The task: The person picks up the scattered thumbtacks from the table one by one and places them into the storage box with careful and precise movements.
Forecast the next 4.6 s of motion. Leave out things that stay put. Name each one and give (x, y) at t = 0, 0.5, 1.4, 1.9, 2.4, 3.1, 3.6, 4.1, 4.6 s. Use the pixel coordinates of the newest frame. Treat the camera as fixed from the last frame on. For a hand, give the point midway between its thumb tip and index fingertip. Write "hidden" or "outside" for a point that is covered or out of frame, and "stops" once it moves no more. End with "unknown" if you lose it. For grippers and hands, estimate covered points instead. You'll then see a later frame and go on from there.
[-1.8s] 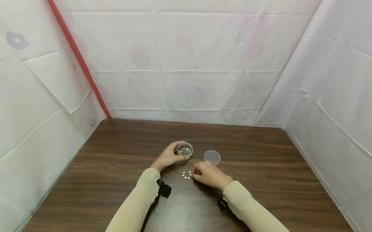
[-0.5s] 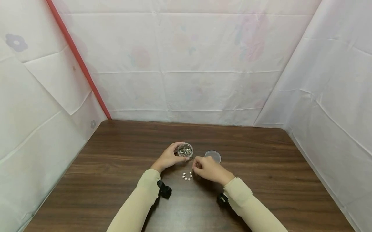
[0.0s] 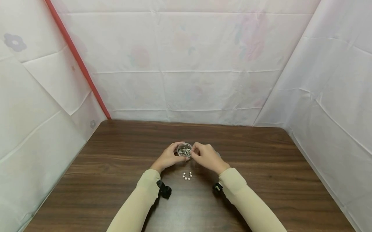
silver thumbtack: (190, 173) (190, 173) (190, 173) (189, 173) (189, 173) (190, 172) (191, 171) (191, 161) (191, 151)
right hand: (187, 154) (183, 151) (183, 157) (183, 173) (185, 174) (185, 172) (186, 171) (186, 163) (185, 153)

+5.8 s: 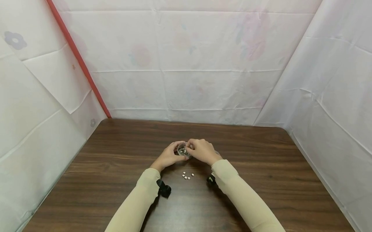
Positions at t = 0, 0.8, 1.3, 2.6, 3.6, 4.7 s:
silver thumbtack: (192, 175) (192, 175) (192, 175) (193, 175) (194, 173) (192, 150)
right hand: (181, 149) (183, 161) (186, 174) (189, 176) (190, 174) (186, 151)

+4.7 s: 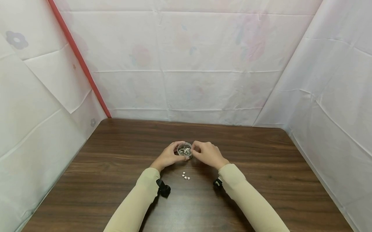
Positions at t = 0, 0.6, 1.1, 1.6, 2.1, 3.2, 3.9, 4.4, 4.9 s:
silver thumbtack: (188, 178) (188, 178) (188, 178) (188, 178) (188, 178) (189, 178) (191, 171) (192, 155) (187, 147)
right hand: (186, 151) (184, 148) (186, 153) (184, 166) unknown

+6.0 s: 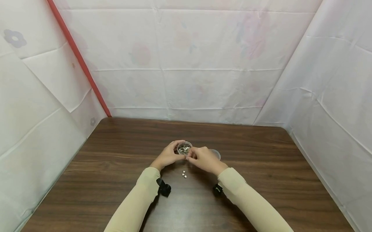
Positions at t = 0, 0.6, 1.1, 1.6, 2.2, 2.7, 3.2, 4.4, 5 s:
silver thumbtack: (185, 177) (185, 177) (185, 177) (185, 175) (186, 172) (187, 166) (189, 155) (186, 150) hidden
right hand: (182, 159) (182, 171) (180, 177) unknown

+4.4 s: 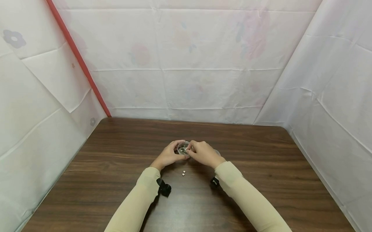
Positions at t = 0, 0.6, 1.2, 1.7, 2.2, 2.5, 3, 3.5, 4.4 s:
silver thumbtack: (184, 171) (184, 171) (184, 171) (184, 171) (186, 171) (186, 171) (187, 167) (187, 153) (185, 144)
right hand: (182, 151) (182, 162) (179, 172) (179, 173) (181, 172) (182, 171) (182, 168) (183, 155) (181, 145)

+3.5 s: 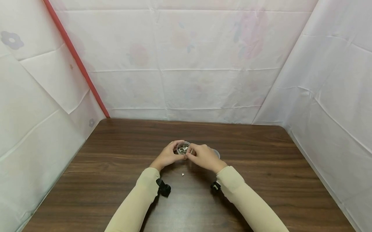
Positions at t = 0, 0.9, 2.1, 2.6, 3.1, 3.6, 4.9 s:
silver thumbtack: (187, 153) (184, 144) hidden hidden hidden hidden hidden
right hand: (182, 155) (180, 145) (180, 155) (180, 162) unknown

